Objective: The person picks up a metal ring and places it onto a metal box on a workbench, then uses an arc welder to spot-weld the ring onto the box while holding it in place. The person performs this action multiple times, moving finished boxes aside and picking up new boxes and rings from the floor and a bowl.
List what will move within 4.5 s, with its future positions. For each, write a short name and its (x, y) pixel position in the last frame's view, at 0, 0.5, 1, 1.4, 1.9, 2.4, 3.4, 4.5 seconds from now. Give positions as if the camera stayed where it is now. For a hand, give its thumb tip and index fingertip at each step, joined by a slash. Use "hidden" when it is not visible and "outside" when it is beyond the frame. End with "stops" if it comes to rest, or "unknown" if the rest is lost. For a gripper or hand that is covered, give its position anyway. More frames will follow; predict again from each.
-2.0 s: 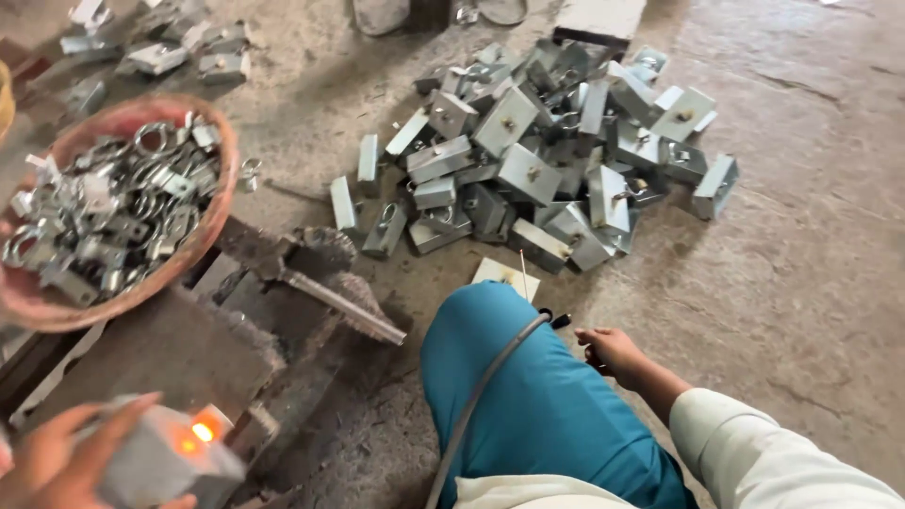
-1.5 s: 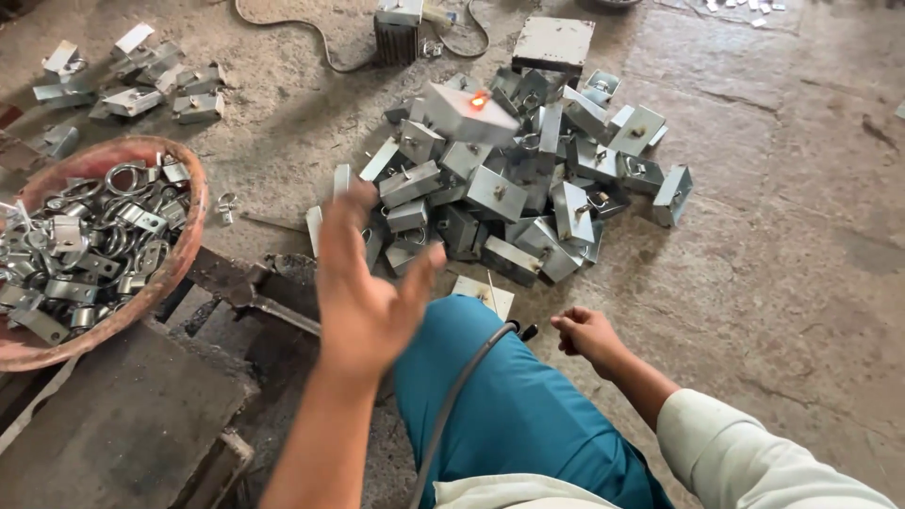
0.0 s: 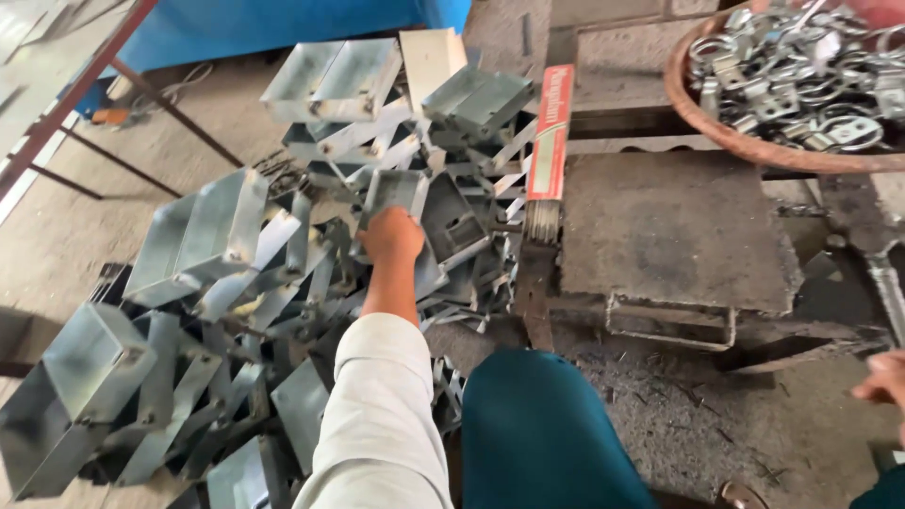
light grey slotted metal box: (394, 202) (632, 261) (722, 329) (697, 329) (738, 365) (687, 316) (687, 316) (693, 348)
steel ring with mounting tab: hidden hidden hidden hidden (881, 76) outside (763, 335) (689, 289)
left hand: (415, 221)/(403, 219) (574, 259)/(577, 258) (679, 314)/(683, 311) (826, 221)/(802, 206) (882, 88)/(846, 103) (901, 334)/(882, 336) (732, 301)/(736, 312) (691, 257)/(685, 252)
right hand: (869, 370)/(871, 383) (870, 335)/(860, 337) (771, 357)/(762, 365) (748, 366)/(746, 367) (787, 340)/(775, 357) outside/(888, 302) (819, 382)/(885, 335) outside

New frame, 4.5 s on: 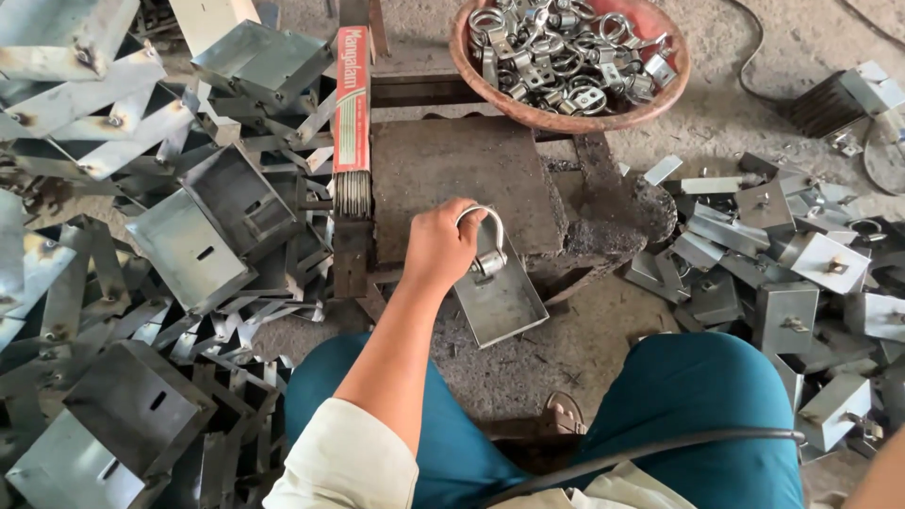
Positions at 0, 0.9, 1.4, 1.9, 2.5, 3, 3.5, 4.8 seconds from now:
light grey slotted metal box: (496, 293) (490, 262) (486, 264) (498, 284) (496, 203) stops
steel ring with mounting tab: (484, 240) (474, 239) (464, 242) (485, 255) hidden hidden hidden hidden
metal-handled hammer: hidden (793, 400) (620, 332) (616, 273) (632, 230) (647, 243) stops
left hand: (480, 210)/(475, 206) (457, 216)/(445, 208) (446, 220)/(438, 217) (477, 231)/(469, 219) (491, 259)/(482, 242) (479, 191)/(475, 186) (455, 179)/(460, 179) (453, 189)/(460, 186)
right hand: (759, 291)/(792, 263) (641, 338)/(652, 349) (583, 344)/(582, 351) (613, 325)/(627, 318) (633, 285)/(635, 251) (797, 318)/(811, 311) (752, 309)/(764, 296) (563, 328)/(590, 294)

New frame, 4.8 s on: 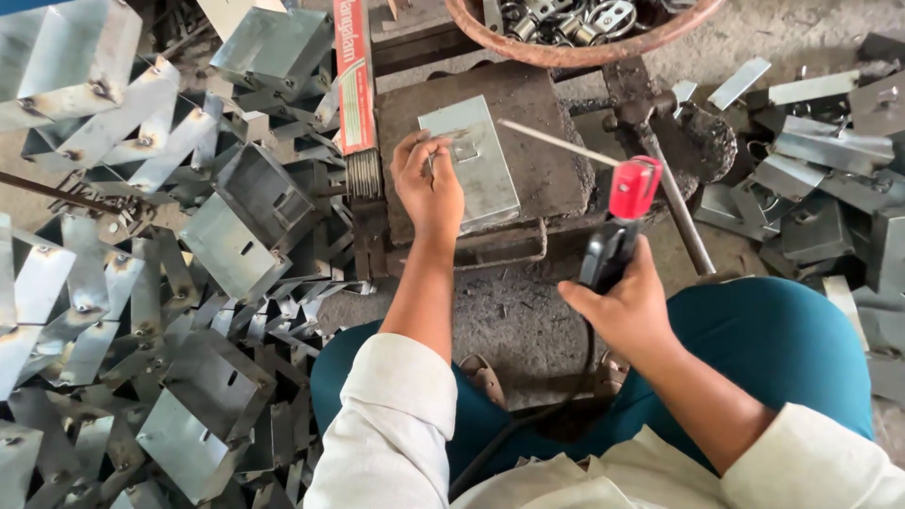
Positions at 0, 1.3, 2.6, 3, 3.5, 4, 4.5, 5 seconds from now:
red and black welding electrode holder: (619, 226) (587, 224) (585, 220) (581, 219) (651, 205) (675, 213) (685, 209) (678, 208)
left hand: (442, 151)/(449, 145) (437, 147)/(443, 140) (429, 136)/(420, 136) (426, 141)/(426, 142) (500, 206)/(415, 190) (519, 224)/(435, 194) (394, 230)/(466, 211) (400, 244)/(476, 229)
right hand: (566, 288)/(597, 247) (545, 287)/(577, 241) (543, 282)/(567, 233) (544, 287)/(566, 241) (590, 242)/(617, 231) (611, 246)/(638, 233) (624, 240)/(652, 228) (642, 231)/(656, 227)

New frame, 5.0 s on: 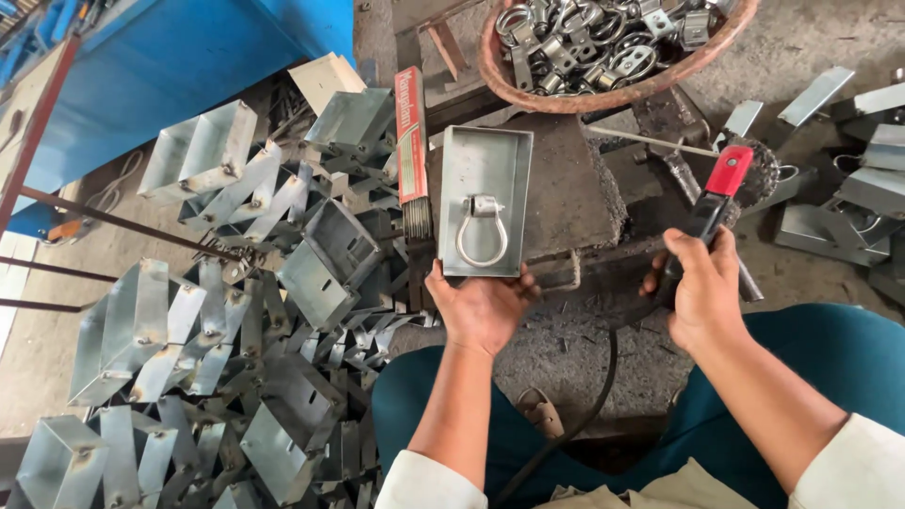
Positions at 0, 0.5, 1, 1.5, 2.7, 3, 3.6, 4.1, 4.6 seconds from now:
light grey slotted metal box: (484, 201) (503, 214) (494, 204) stops
red and black welding electrode holder: (711, 209) (642, 228) (619, 227) (623, 229) (624, 230) (629, 226) (503, 331) (494, 317) (493, 313)
left hand: (434, 263)/(505, 245) (472, 275)/(438, 198) (368, 328)/(351, 313) (383, 349)/(376, 324) (394, 275)/(407, 272) (444, 278)/(459, 280) (574, 379)/(572, 352) (567, 372)/(562, 343) (564, 370)/(565, 336)
right hand: (671, 236)/(690, 231) (615, 272)/(657, 212) (593, 272)/(631, 206) (600, 266)/(623, 210) (604, 265)/(623, 213) (606, 257)/(630, 205) (517, 352)/(501, 311) (510, 342)/(492, 301) (506, 338)/(493, 296)

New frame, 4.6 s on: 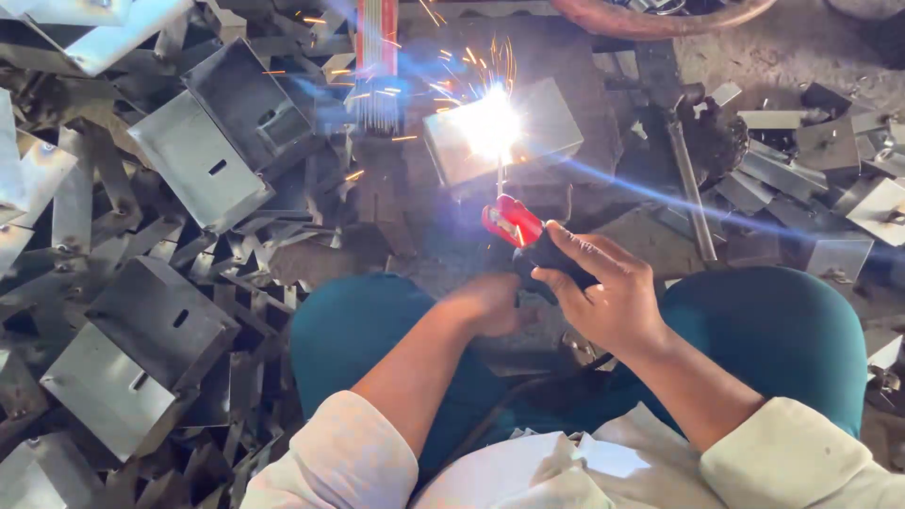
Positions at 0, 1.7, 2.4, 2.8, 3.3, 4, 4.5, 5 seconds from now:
light grey slotted metal box: (502, 133) (502, 133) (502, 133) (498, 119) (484, 92) outside hidden hidden
red and black welding electrode holder: (537, 243) (542, 239) (871, 273) (805, 342) (749, 401) (772, 389) hidden hidden
left hand: (539, 320)/(534, 289) (542, 318)/(535, 282) (492, 228)/(482, 205) (465, 181)/(450, 75) (428, 119)/(453, 48) (759, 243)/(824, 194) (315, 214)/(287, 197) (279, 188)/(263, 169)
right hand: (540, 273)/(551, 224) (542, 266)/(557, 213) (891, 238)/(884, 224) (746, 376)/(747, 366) (750, 392)/(736, 400) (846, 395)/(825, 403) (744, 272)/(742, 286) (607, 292)/(615, 301)

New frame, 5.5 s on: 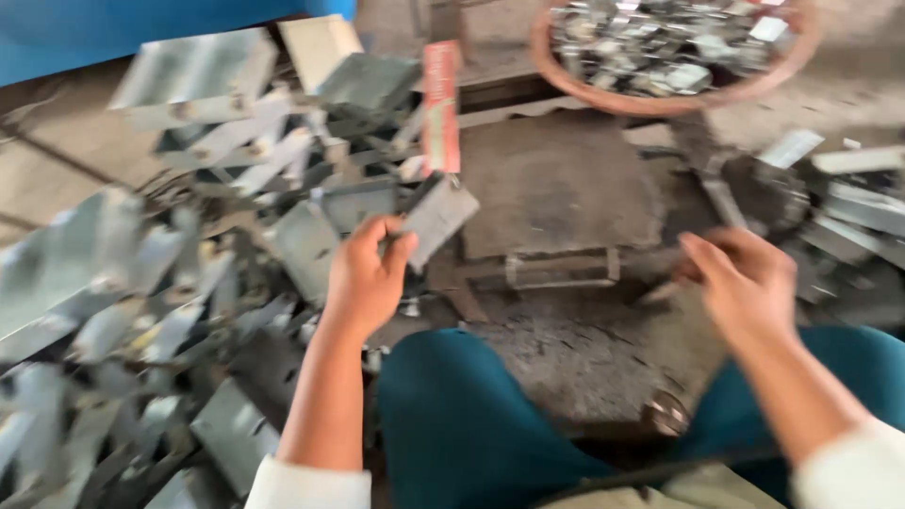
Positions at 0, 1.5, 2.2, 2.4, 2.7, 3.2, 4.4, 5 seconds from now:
dark grey slotted metal box: (436, 219) (627, 278) (582, 208) (582, 208) (582, 208) (596, 247) (597, 251) (605, 134)
steel ring with mounting tab: hidden (744, 60) (714, 231) (667, 234) (649, 257) (589, 212) (587, 209) (600, 102)
metal-handled hammer: (721, 198) (721, 198) (721, 198) (721, 198) (721, 198) (765, 200) (653, 281) (793, 206)
left hand: (411, 241)/(402, 235) (751, 82)/(728, 58) (727, 237)/(716, 233) (651, 209)/(659, 205) (611, 211)/(646, 219) (596, 184)/(588, 191) (580, 190)/(572, 186) (607, 175)/(604, 174)
right hand: (691, 244)/(691, 254) (676, 253)/(681, 267) (716, 255)/(685, 238) (681, 277)/(664, 280) (711, 305)/(702, 248) (759, 264)/(801, 224) (699, 337)/(702, 323) (817, 267)/(830, 235)

